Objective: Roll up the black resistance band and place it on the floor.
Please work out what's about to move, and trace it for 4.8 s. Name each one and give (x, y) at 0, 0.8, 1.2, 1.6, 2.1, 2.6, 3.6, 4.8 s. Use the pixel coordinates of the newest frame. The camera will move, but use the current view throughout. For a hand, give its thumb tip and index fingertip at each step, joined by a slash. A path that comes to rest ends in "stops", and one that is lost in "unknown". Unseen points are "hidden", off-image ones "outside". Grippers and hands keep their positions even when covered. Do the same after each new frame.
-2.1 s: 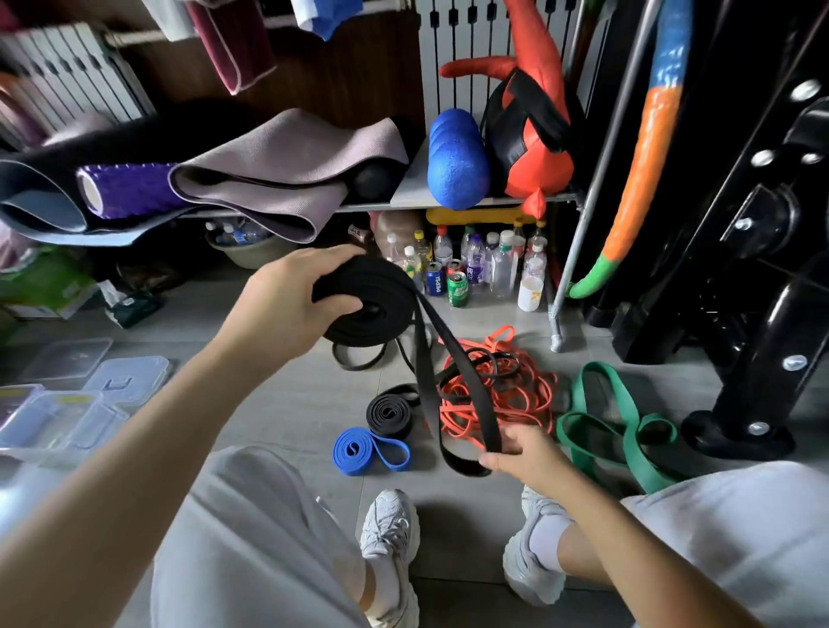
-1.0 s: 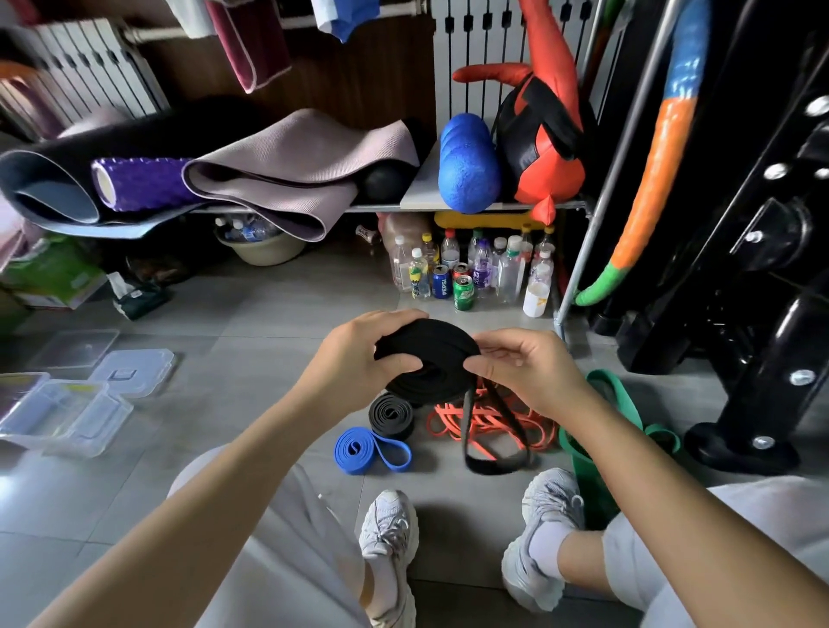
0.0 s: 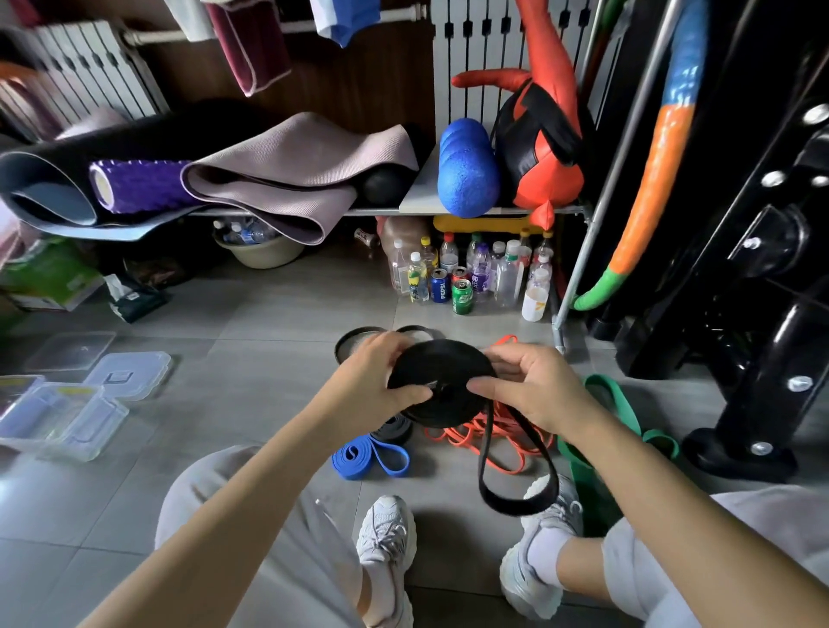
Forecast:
black resistance band: (442, 383) (449, 355) (459, 390) (459, 389) (439, 313) (404, 286) (391, 419) (393, 408)
black resistance band with white logo: (383, 335) (383, 335) (383, 335) (383, 335) (383, 335) (383, 335) (383, 335) (485, 205)
left hand: (424, 389)/(421, 348) (424, 355)/(423, 325) (442, 401)/(448, 323) (437, 383)/(459, 333) (422, 317)/(421, 269) (398, 295)/(390, 262) (386, 424)/(370, 400) (421, 346)/(396, 310)
right hand: (467, 387)/(462, 356) (489, 386)/(481, 352) (479, 397)/(473, 365) (476, 397)/(470, 360) (492, 297)/(489, 292) (412, 290)/(435, 269) (390, 410)/(406, 398) (564, 212)/(564, 222)

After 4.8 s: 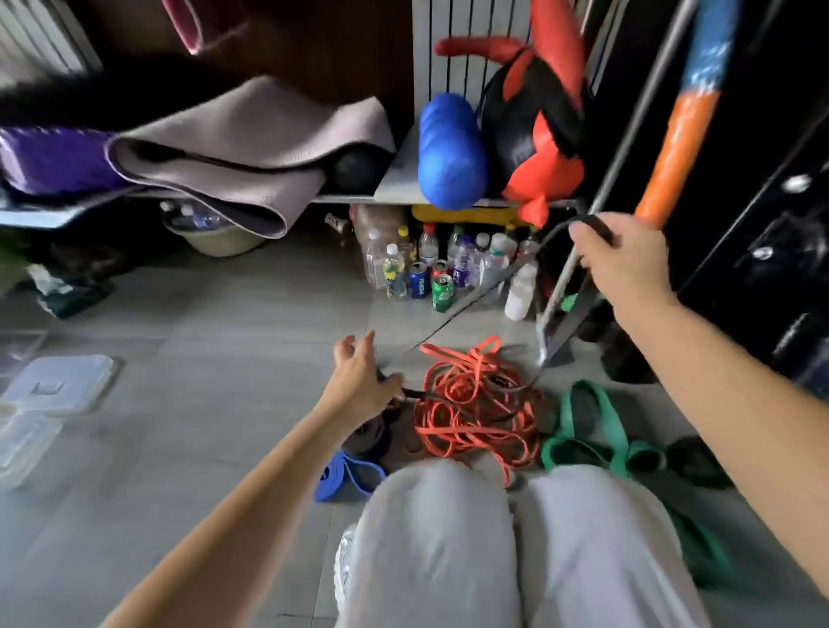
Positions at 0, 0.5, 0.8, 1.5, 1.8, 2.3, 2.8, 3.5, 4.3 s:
black resistance band with white logo: (518, 278) (759, 551) (708, 546) hidden (529, 478) (520, 555) (528, 557) (509, 547) (507, 580)
left hand: (399, 374)/(370, 329) (497, 369)/(474, 286) (535, 344)/(530, 338) (422, 289)/(442, 272) (429, 343)/(432, 315) (475, 488)/(489, 468) (488, 568)/(489, 479) (498, 559)/(505, 533) (502, 591)/(496, 501)
right hand: (573, 224)/(572, 235) (532, 303)/(514, 292) (541, 397)/(520, 342) (590, 249)/(592, 280) (506, 470)/(520, 468) (482, 553)/(486, 534) (519, 552)/(520, 541) (512, 561)/(501, 537) (488, 593)/(512, 603)

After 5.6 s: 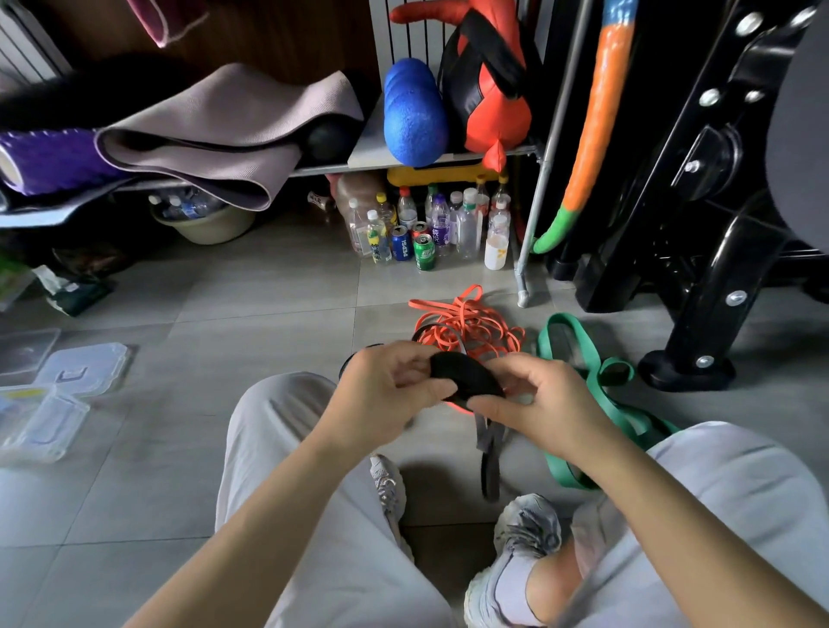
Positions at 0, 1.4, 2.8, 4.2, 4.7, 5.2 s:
black resistance band with white logo: (464, 379) (480, 371) (463, 372) (438, 260) (451, 302) (457, 293)
left hand: (444, 385)/(452, 359) (470, 389)/(470, 361) (452, 370)/(466, 344) (422, 265)/(420, 221) (442, 306)/(432, 274) (442, 290)/(459, 262)
right hand: (466, 404)/(469, 378) (485, 397)/(481, 370) (465, 390)/(463, 371) (461, 295)/(463, 274) (456, 318)/(452, 301) (457, 320)/(462, 303)

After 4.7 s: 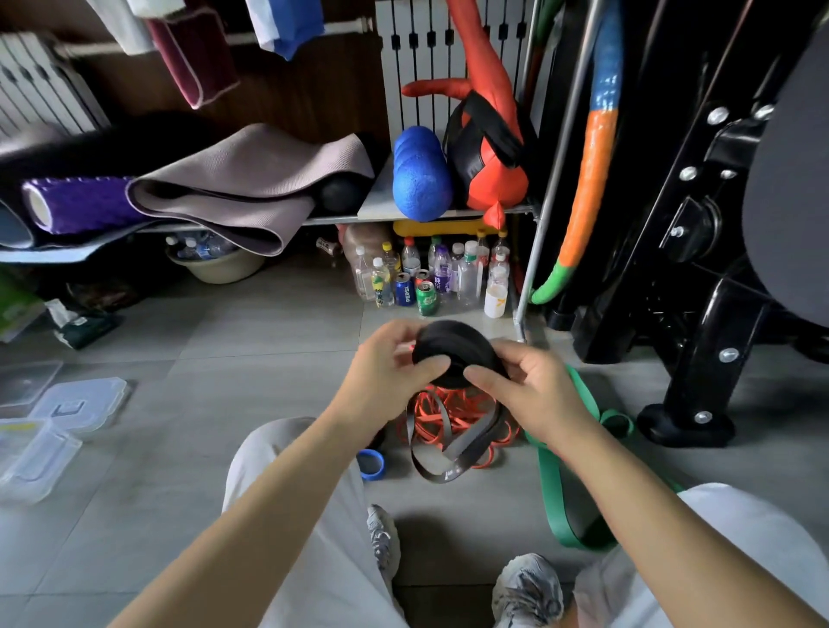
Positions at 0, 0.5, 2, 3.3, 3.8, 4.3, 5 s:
black resistance band with white logo: (455, 355) (460, 347) (447, 282) (468, 364) (446, 316) (455, 335) (392, 263)
left hand: (446, 357)/(437, 327) (446, 343)/(463, 319) (427, 279)/(436, 263) (445, 368)/(483, 308) (435, 318)/(440, 259) (446, 344)/(440, 276) (378, 262)/(383, 199)
right hand: (459, 370)/(455, 354) (459, 371)/(465, 355) (470, 311)/(463, 290) (457, 379)/(460, 355) (471, 343)/(470, 312) (461, 351)/(467, 321) (500, 428)/(504, 430)

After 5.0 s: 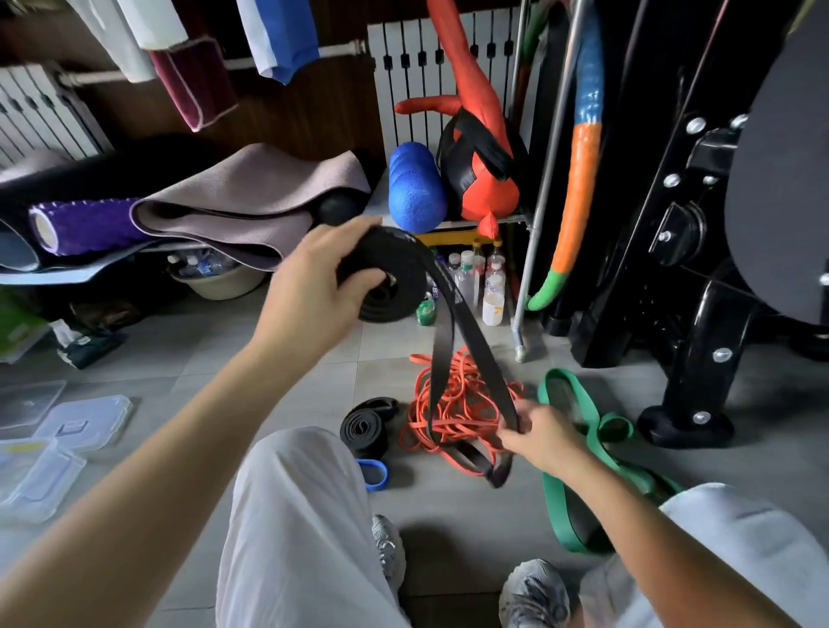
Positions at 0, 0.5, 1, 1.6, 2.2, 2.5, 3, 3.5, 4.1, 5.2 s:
black resistance band with white logo: (389, 274) (342, 303) (353, 318) (438, 378) (458, 410) (440, 402) (439, 376) (455, 362) (444, 383) (421, 362)
left hand: (374, 275)/(377, 215) (327, 297)/(330, 255) (343, 311)/(348, 268) (425, 368)/(441, 325) (438, 406)/(467, 356) (424, 389)/(444, 367) (419, 373)/(419, 345) (422, 379)/(424, 359) (435, 368)/(446, 342) (411, 360)/(414, 319)
right hand: (499, 432)/(503, 434) (533, 447)/(523, 455) (525, 452)/(535, 471) (453, 403)/(451, 379) (451, 415)/(441, 399) (446, 416)/(441, 392) (465, 386)/(466, 364) (485, 370)/(480, 349) (462, 392)/(465, 364) (449, 368)/(449, 338)

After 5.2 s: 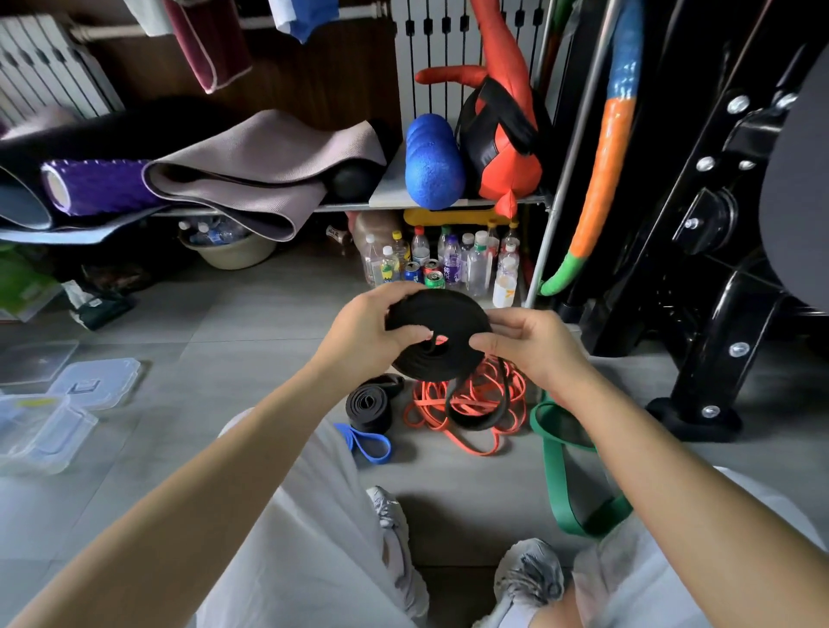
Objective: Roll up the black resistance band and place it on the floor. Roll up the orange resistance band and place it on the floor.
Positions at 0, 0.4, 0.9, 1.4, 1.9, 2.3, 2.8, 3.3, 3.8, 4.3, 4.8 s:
black resistance band with white logo: (438, 335) (405, 282) (366, 291) (368, 371) (365, 402) stops
tangled orange resistance band: (466, 401) (466, 401) (466, 401) (466, 401) (466, 401) (466, 401) (449, 355) (439, 327) (452, 346) (468, 345) (487, 295)
left hand: (428, 333)/(433, 291) (388, 286)/(377, 254) (354, 292)/(344, 279) (355, 372)/(355, 371) (357, 419)/(357, 417) (375, 405)/(366, 387) (369, 400)/(363, 391) (409, 369)/(405, 366) (467, 281)/(461, 258) (468, 231)/(474, 227) (445, 260)/(445, 260)
right hand: (466, 344)/(468, 313) (445, 282)/(452, 267) (391, 287)/(393, 284) (389, 370)/(387, 367) (380, 390)/(382, 386) (385, 390)/(387, 386) (440, 416)/(451, 399) (442, 367)/(441, 360) (464, 253)/(464, 247) (467, 350)/(475, 337) (529, 181)/(524, 168)

